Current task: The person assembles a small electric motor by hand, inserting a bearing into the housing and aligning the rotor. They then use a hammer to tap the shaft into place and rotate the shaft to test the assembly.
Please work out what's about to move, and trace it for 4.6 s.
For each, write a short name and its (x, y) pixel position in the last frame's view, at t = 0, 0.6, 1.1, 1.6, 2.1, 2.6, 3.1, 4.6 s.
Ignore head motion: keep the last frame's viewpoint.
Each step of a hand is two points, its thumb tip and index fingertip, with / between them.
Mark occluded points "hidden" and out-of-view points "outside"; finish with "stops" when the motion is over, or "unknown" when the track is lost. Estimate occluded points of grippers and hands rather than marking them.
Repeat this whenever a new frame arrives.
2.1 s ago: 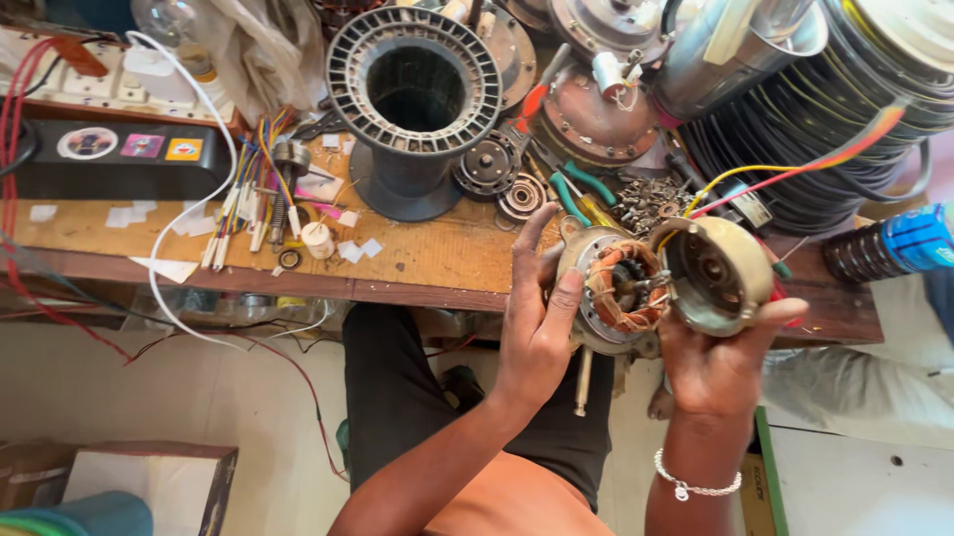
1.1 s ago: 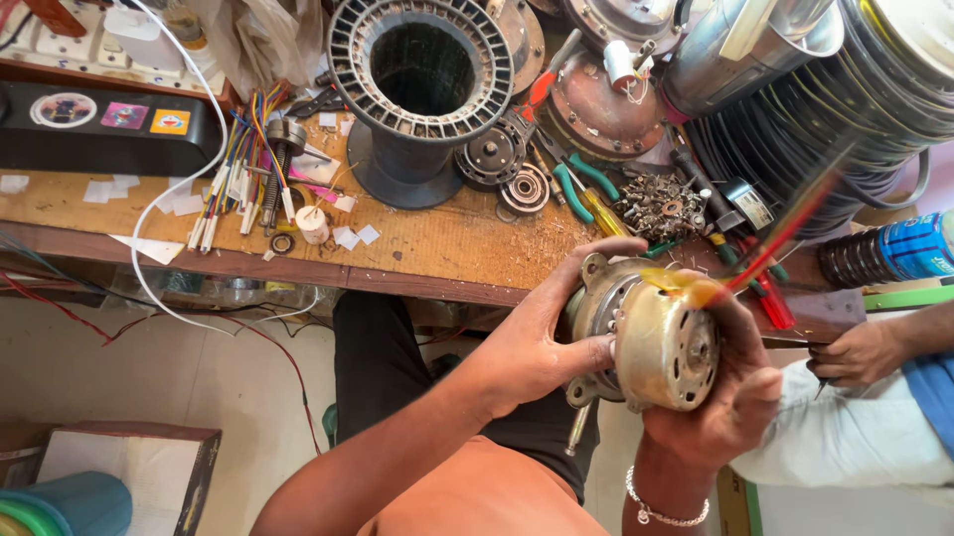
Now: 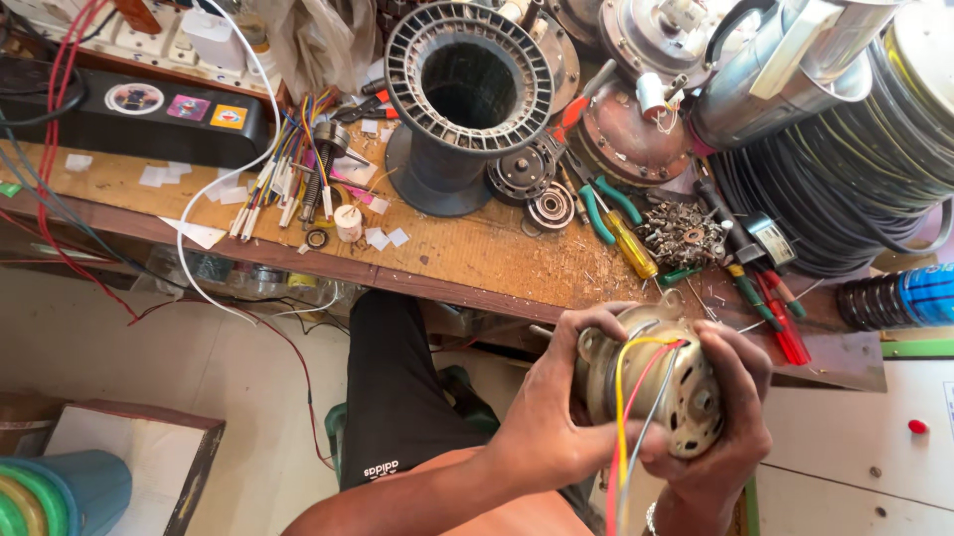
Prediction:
motor body with copper-wound stator and shaft: (605, 375) (610, 363) (583, 351) (588, 373) (576, 372) (552, 366) (543, 363) (544, 450)
vented metal motor end cover with wires: (671, 393) (654, 406) (620, 402) (612, 430) (606, 416) (579, 407) (567, 395) (589, 461)
left hand: (665, 446)/(621, 337) (667, 467)/(595, 346) (609, 464)/(549, 330) (581, 479)/(572, 339) (592, 472)/(578, 343) (587, 453)/(523, 323) (578, 437)/(534, 334) (547, 483)/(543, 428)
right hand: (631, 437)/(709, 331) (606, 432)/(693, 365) (651, 445)/(636, 310) (624, 502)/(600, 335) (638, 445)/(591, 336) (623, 439)/(565, 343) (606, 404)/(556, 336) (607, 437)/(558, 407)

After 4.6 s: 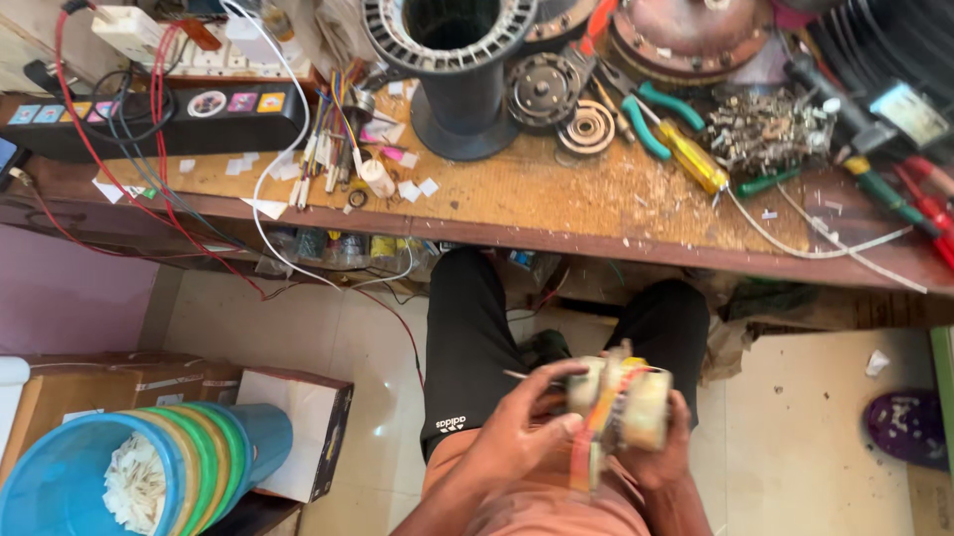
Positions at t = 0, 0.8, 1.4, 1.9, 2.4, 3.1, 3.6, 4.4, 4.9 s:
motor body with copper-wound stator and shaft: (593, 399) (583, 375) (534, 370) (532, 359) (534, 356) (542, 355) stops
vented metal motor end cover with wires: (644, 409) (604, 369) (533, 368) (534, 353) (540, 351) (575, 326) (573, 306) stops
left hand: (578, 423)/(578, 371) (478, 406)/(478, 386) (462, 370)/(460, 355) (465, 352)/(463, 335) (498, 371)/(505, 326) (545, 387)/(524, 335) (541, 389)/(528, 331) (530, 385)/(534, 339) (529, 380)/(528, 342)
right hand: (678, 390)/(622, 361) (632, 354)/(607, 353) (545, 364)/(563, 338) (528, 388)/(552, 320) (537, 390)/(553, 327) (606, 321)/(587, 328) (620, 336)/(618, 322) (567, 392)/(568, 337) (566, 388)/(560, 337)

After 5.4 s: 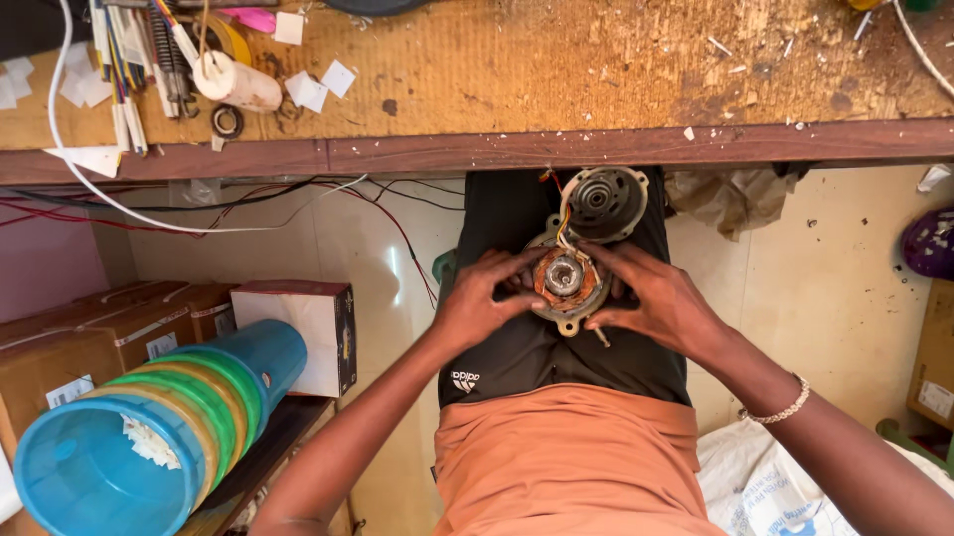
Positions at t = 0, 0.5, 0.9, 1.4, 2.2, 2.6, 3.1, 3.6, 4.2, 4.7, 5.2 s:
left hand: (540, 301)/(544, 245) (554, 315)/(547, 235) (550, 298)/(546, 238) (535, 296)/(536, 251) (534, 283)/(538, 258) (543, 304)/(543, 242) (546, 283)/(540, 238) (566, 314)/(563, 279) (573, 309)/(564, 287) (547, 310)/(553, 280) (548, 298)/(552, 280)
right hand: (590, 325)/(583, 237) (582, 307)/(575, 235) (579, 294)/(571, 232) (600, 300)/(588, 241) (583, 291)/(579, 245) (573, 314)/(582, 233) (569, 274)/(590, 232) (595, 296)/(595, 229) (602, 286)/(600, 249) (589, 306)/(579, 280) (582, 298)/(574, 282)

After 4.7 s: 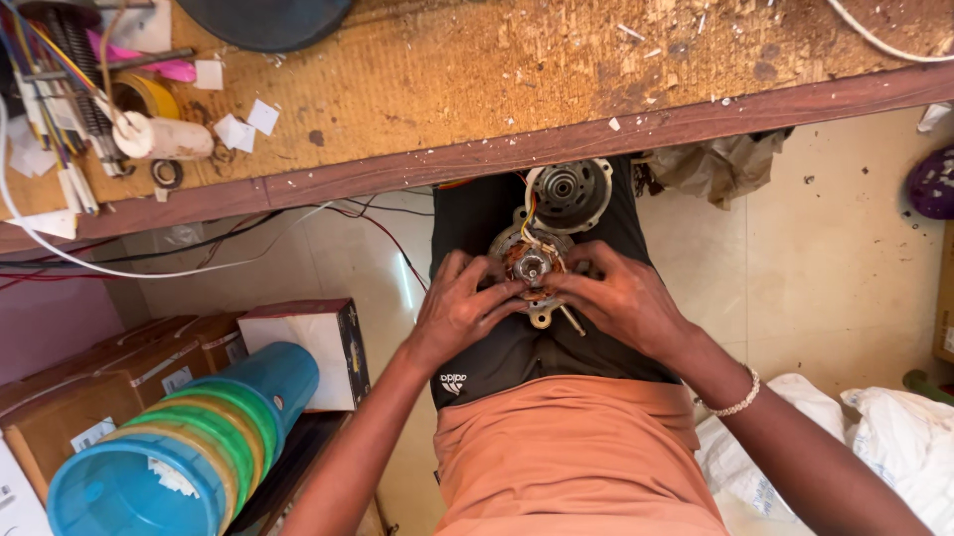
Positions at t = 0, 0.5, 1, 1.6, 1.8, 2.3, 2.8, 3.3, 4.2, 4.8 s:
left hand: (522, 308)/(523, 278) (520, 296)/(522, 278) (515, 258)/(509, 236) (506, 256)/(506, 243) (507, 257)/(510, 246) (515, 253)/(515, 243) (521, 265)/(551, 240) (534, 249)/(562, 237) (522, 291)/(526, 264) (544, 301)/(541, 292)
right hand: (563, 300)/(548, 276) (556, 292)/(546, 277) (546, 253)/(550, 226) (564, 263)/(560, 242) (575, 269)/(571, 256) (565, 262)/(575, 263) (619, 265)/(613, 264) (698, 240)/(689, 239) (577, 285)/(566, 263) (561, 290)/(554, 273)

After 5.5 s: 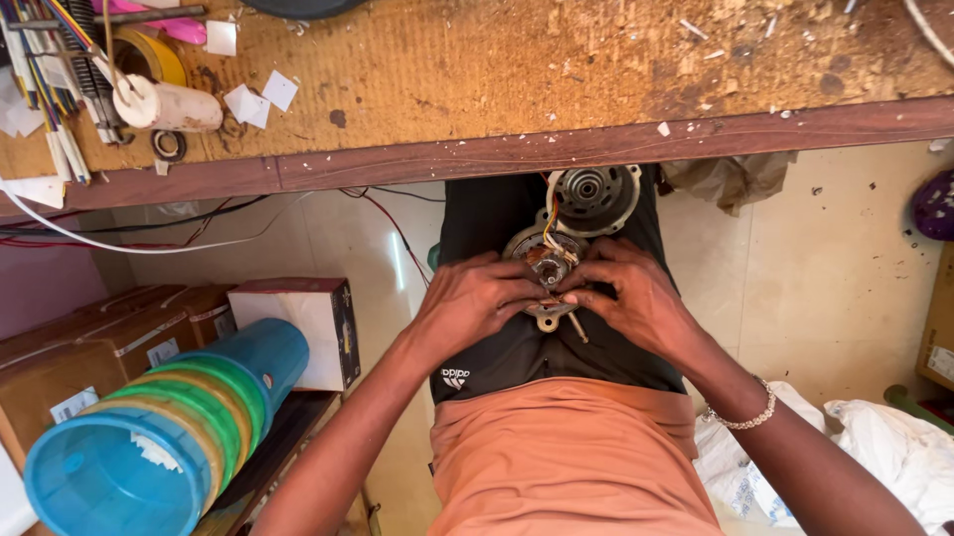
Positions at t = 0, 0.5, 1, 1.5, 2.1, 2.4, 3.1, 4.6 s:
left hand: (525, 306)/(539, 292) (530, 309)/(541, 289) (533, 301)/(543, 289) (537, 300)/(544, 292) (515, 289)/(508, 252) (512, 283)/(512, 257) (516, 280)/(521, 266) (539, 306)/(543, 240)
right hand: (570, 300)/(566, 286) (570, 319)/(559, 291) (559, 300)/(562, 282) (562, 299)/(563, 282) (657, 226)/(650, 212) (631, 206)/(639, 178) (573, 294)/(570, 245) (568, 306)/(569, 237)

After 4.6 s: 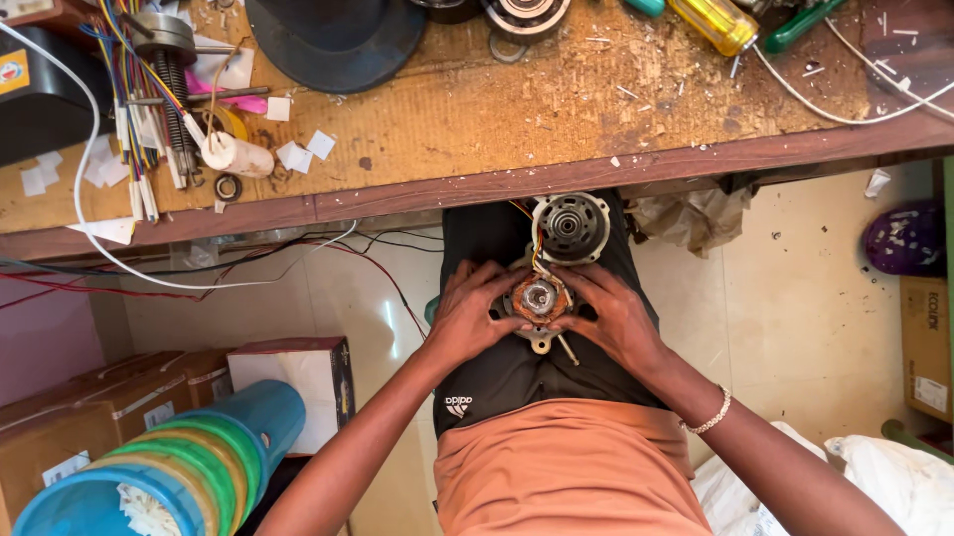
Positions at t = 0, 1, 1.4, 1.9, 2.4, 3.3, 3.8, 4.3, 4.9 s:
vented metal motor end cover with wires: (571, 228) (578, 250) (544, 296) (545, 289) (540, 301) stops
left hand: (528, 328)/(530, 269) (515, 238)/(522, 222) (482, 260)/(486, 244) (470, 277)/(473, 257) (466, 279)/(469, 261) (438, 296)/(430, 279) (479, 321)/(479, 311) (503, 326)/(497, 304) (495, 320)/(484, 298)
right hand: (555, 327)/(553, 264) (597, 283)/(607, 222) (570, 354)/(553, 314) (534, 328)/(566, 248) (532, 333)/(555, 263) (536, 331)/(548, 255) (536, 336)/(538, 261) stops

